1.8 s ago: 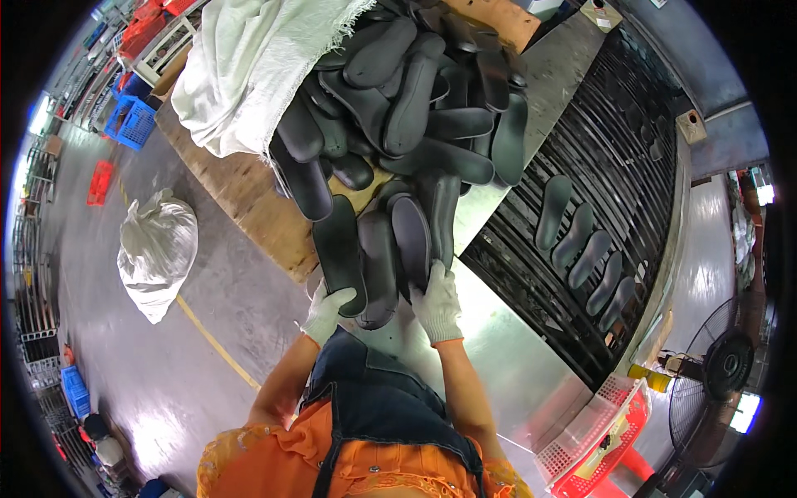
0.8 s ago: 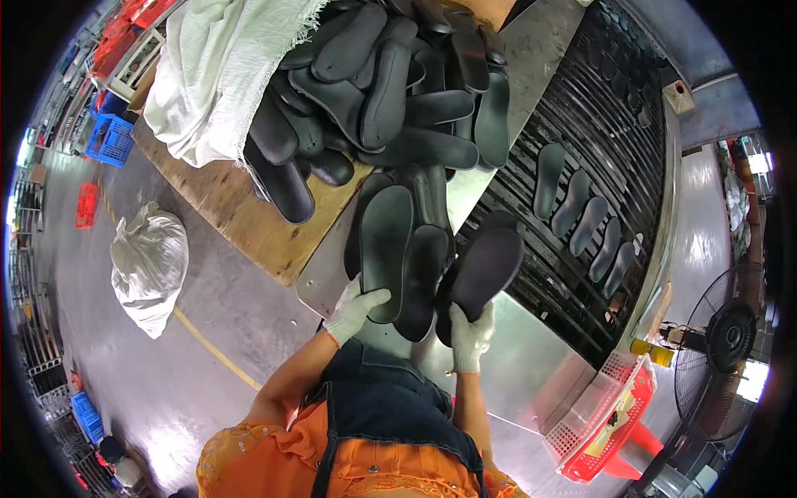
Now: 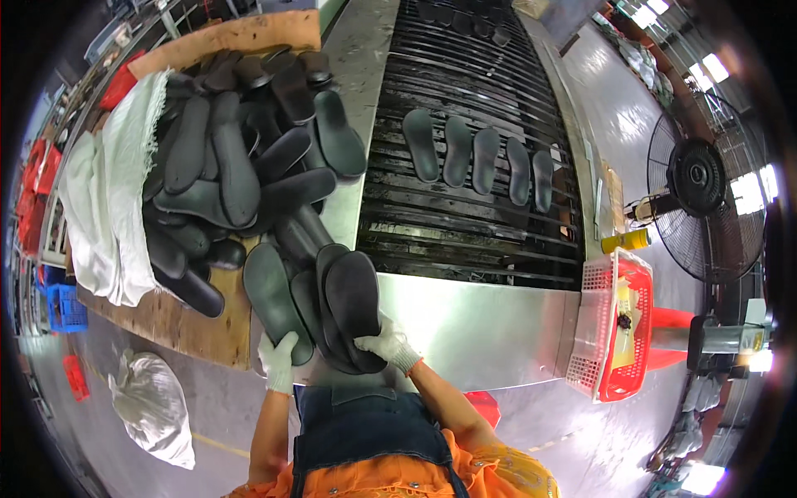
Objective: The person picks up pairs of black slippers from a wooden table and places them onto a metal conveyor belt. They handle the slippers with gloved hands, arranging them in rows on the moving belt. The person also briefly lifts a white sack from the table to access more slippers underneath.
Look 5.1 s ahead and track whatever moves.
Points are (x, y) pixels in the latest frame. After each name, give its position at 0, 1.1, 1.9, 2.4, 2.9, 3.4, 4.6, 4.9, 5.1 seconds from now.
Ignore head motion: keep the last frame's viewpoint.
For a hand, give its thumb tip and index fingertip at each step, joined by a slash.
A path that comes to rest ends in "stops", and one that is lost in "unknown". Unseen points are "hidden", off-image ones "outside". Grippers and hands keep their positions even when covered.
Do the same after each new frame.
black slipper sole: (274, 299) (433, 226) (419, 190) stops
black slipper sole: (311, 311) (466, 215) stops
black slipper sole: (331, 286) (512, 244) (521, 204) stops
black slipper sole: (355, 306) (538, 251) (548, 226) stops
stack of black slipper soles: (303, 237) (303, 237) (303, 237) (303, 237) (315, 252) (329, 311) (337, 271) (342, 258) (356, 265)
left hand: (294, 334)/(282, 321) (416, 257)/(409, 249) (407, 258)/(393, 240) (393, 276)/(383, 264) (329, 274)/(296, 271) (343, 323)/(334, 314) (321, 314)/(310, 288) (320, 295)/(312, 280) (276, 246)/(257, 239)
right hand: (357, 341)/(365, 311) (527, 265)/(525, 263) (469, 164)/(483, 153) (474, 165)/(487, 152) (336, 282)/(335, 257) (350, 330)/(351, 313) (351, 287)/(353, 272) (346, 278)/(351, 260) (361, 290)/(366, 269)

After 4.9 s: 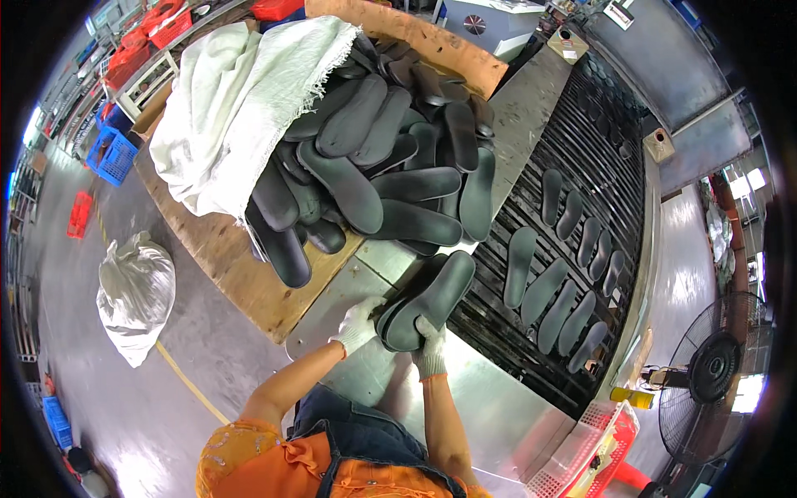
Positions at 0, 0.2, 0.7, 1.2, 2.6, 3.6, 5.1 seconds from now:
stack of black slipper soles: (426, 301) (432, 313) (434, 331) (437, 330) (535, 368) (578, 322) (578, 322)
black slipper sole: (342, 187) (342, 187) (376, 201) (391, 215) (501, 346) (522, 259) (522, 259)
black slipper sole: hidden hidden hidden hidden (406, 190) (406, 190) (389, 244)
left hand: (383, 318)/(383, 301) (374, 256)/(360, 239) (369, 229)/(361, 219) (367, 226)/(361, 213) (477, 355)/(474, 351) (460, 323)/(454, 307) (372, 283)/(357, 258)
right hand: (419, 320)/(427, 305) (423, 335)/(434, 319) (422, 354)/(432, 338) (421, 351)/(430, 335) (541, 384)/(537, 383) (560, 393)/(568, 391) (408, 278)/(418, 259)

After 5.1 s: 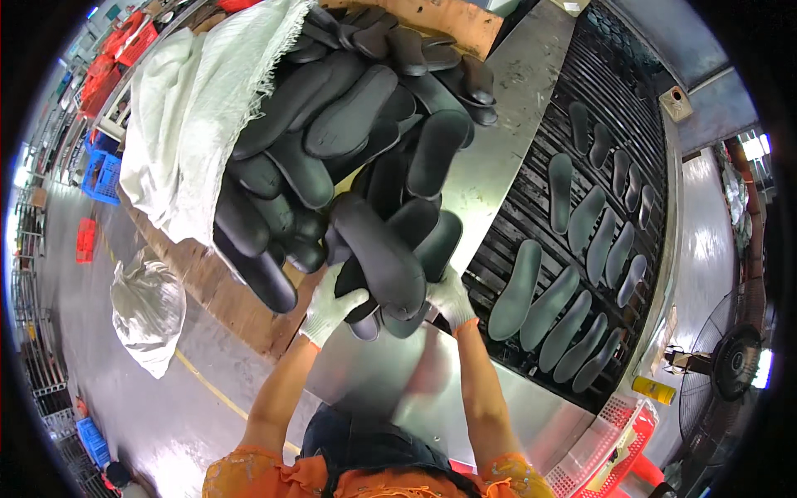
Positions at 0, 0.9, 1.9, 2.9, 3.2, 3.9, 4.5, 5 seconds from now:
black slipper sole: (377, 253) (337, 328) (306, 350) (332, 340) (338, 344) (502, 381) (528, 363) (525, 341)
black slipper sole: hidden (378, 376) (332, 358) (402, 353) (439, 406) (558, 409) (585, 403) (601, 397)
left hand: (365, 294)/(348, 265) (341, 347)/(335, 316) (322, 364)/(322, 316) (327, 336)/(325, 316) (323, 336)/(319, 313) (466, 359)/(466, 339) (493, 341)/(486, 325) (487, 318)/(480, 304)
right hand: (406, 283)/(418, 258) (394, 367)/(395, 340) (355, 351)/(374, 340) (403, 351)/(413, 326) (424, 396)/(432, 376) (528, 395)/(533, 388) (550, 394)/(559, 388) (573, 393)/(580, 387)

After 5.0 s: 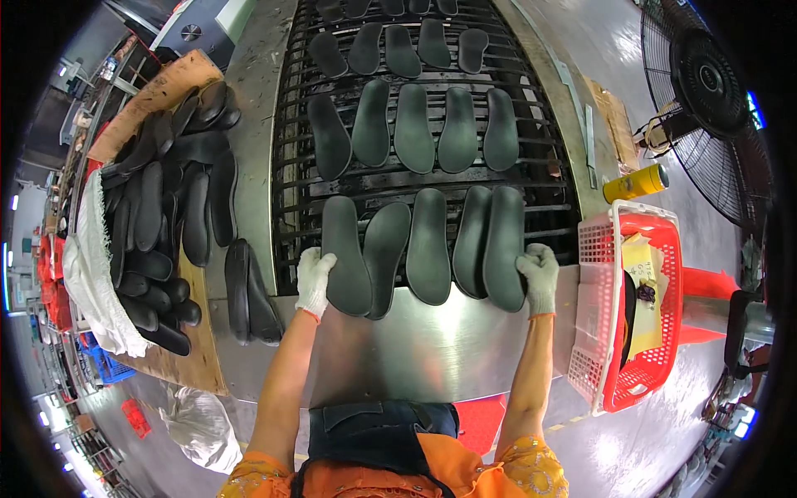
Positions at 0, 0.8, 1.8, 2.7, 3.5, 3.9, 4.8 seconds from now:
black slipper sole: (345, 255) (322, 161) stops
black slipper sole: (504, 248) (473, 149) stops
pair of black slipper soles: (249, 293) (249, 293) (249, 293) (249, 293) (249, 293) (252, 286) (240, 321)
left hand: (332, 256)/(326, 249) (304, 356)/(303, 348) (309, 471)/(311, 470) (298, 446)/(298, 441) (267, 359)/(252, 346) (262, 320)/(245, 299) (253, 348)/(254, 329)
right hand: (517, 260)/(525, 247) (466, 427)/(473, 428) (417, 418)/(423, 419) (382, 420)/(388, 422) (331, 344)/(343, 326) (256, 324)/(265, 296) (204, 241)/(200, 205)

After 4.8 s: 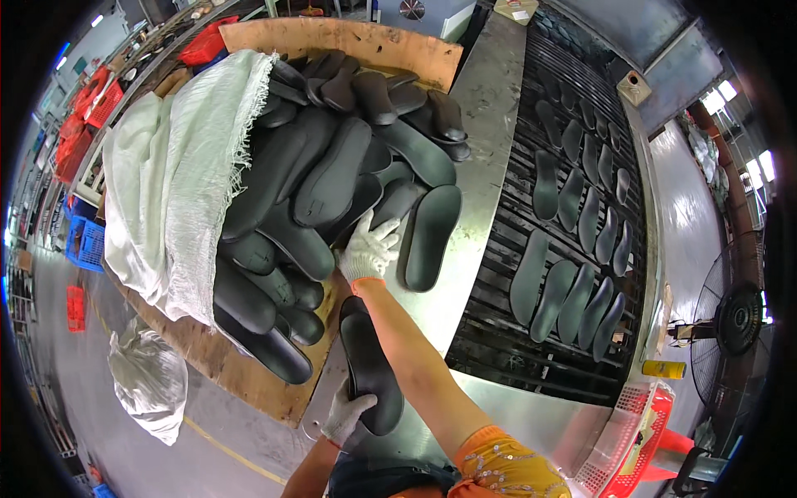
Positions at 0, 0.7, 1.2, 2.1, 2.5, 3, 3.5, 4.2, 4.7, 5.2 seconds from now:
pair of black slipper soles: (370, 365) (368, 356) (368, 353) (381, 351) (456, 373) (525, 341) (527, 337) (535, 310) stops
black slipper sole: (431, 237) (431, 234) (425, 149) (436, 369) (511, 395) (585, 365) (596, 366) (610, 365) (615, 356) (615, 356)
left hand: (374, 399)/(371, 375) (373, 395)/(368, 371) (373, 398)/(370, 378) (387, 391)/(371, 373) (440, 406)/(426, 384) (500, 362)/(493, 349) (494, 357)/(489, 340) (490, 359)/(482, 342) (443, 373)/(435, 359) (277, 353)/(252, 349)
right hand: (358, 252)/(377, 211) (427, 246)/(431, 236) (432, 167)/(438, 150) (420, 390)/(417, 366) (485, 403)/(484, 383) (562, 365)/(560, 356) (576, 367)/(573, 367) (609, 368)/(607, 368) (577, 361)/(586, 351) (380, 342)/(386, 320)

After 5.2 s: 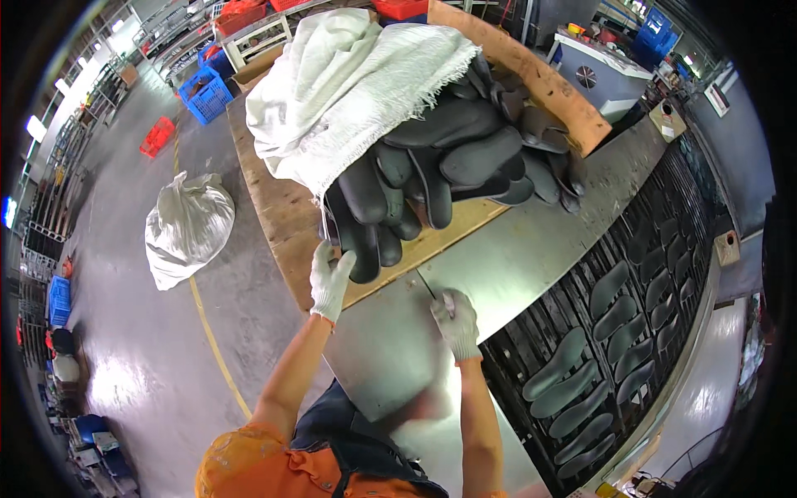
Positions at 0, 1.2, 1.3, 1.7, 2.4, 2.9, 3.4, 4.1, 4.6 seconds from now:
black slipper sole: (359, 243) (398, 301) (403, 313) (374, 315) (353, 296) (330, 297) (314, 282) (346, 281) (350, 287)
stack of black slipper soles: hidden (434, 319) (440, 333) (431, 342) (421, 340) (431, 363) (415, 281) (406, 330) (408, 336)
left hand: (350, 256)/(328, 242) (391, 345)/(378, 313) (389, 354)/(377, 323) (372, 326)/(356, 298) (349, 330)/(350, 298) (324, 341)/(343, 320) (312, 310)/(319, 301) (339, 306)/(337, 299) (341, 312)/(346, 300)
right hand: (434, 303)/(448, 291) (423, 346)/(437, 338) (425, 362)/(441, 356) (408, 370)/(433, 363) (405, 374)/(424, 363) (422, 382)/(446, 370) (414, 293)/(418, 282) (399, 342)/(417, 327) (400, 349)/(413, 333)

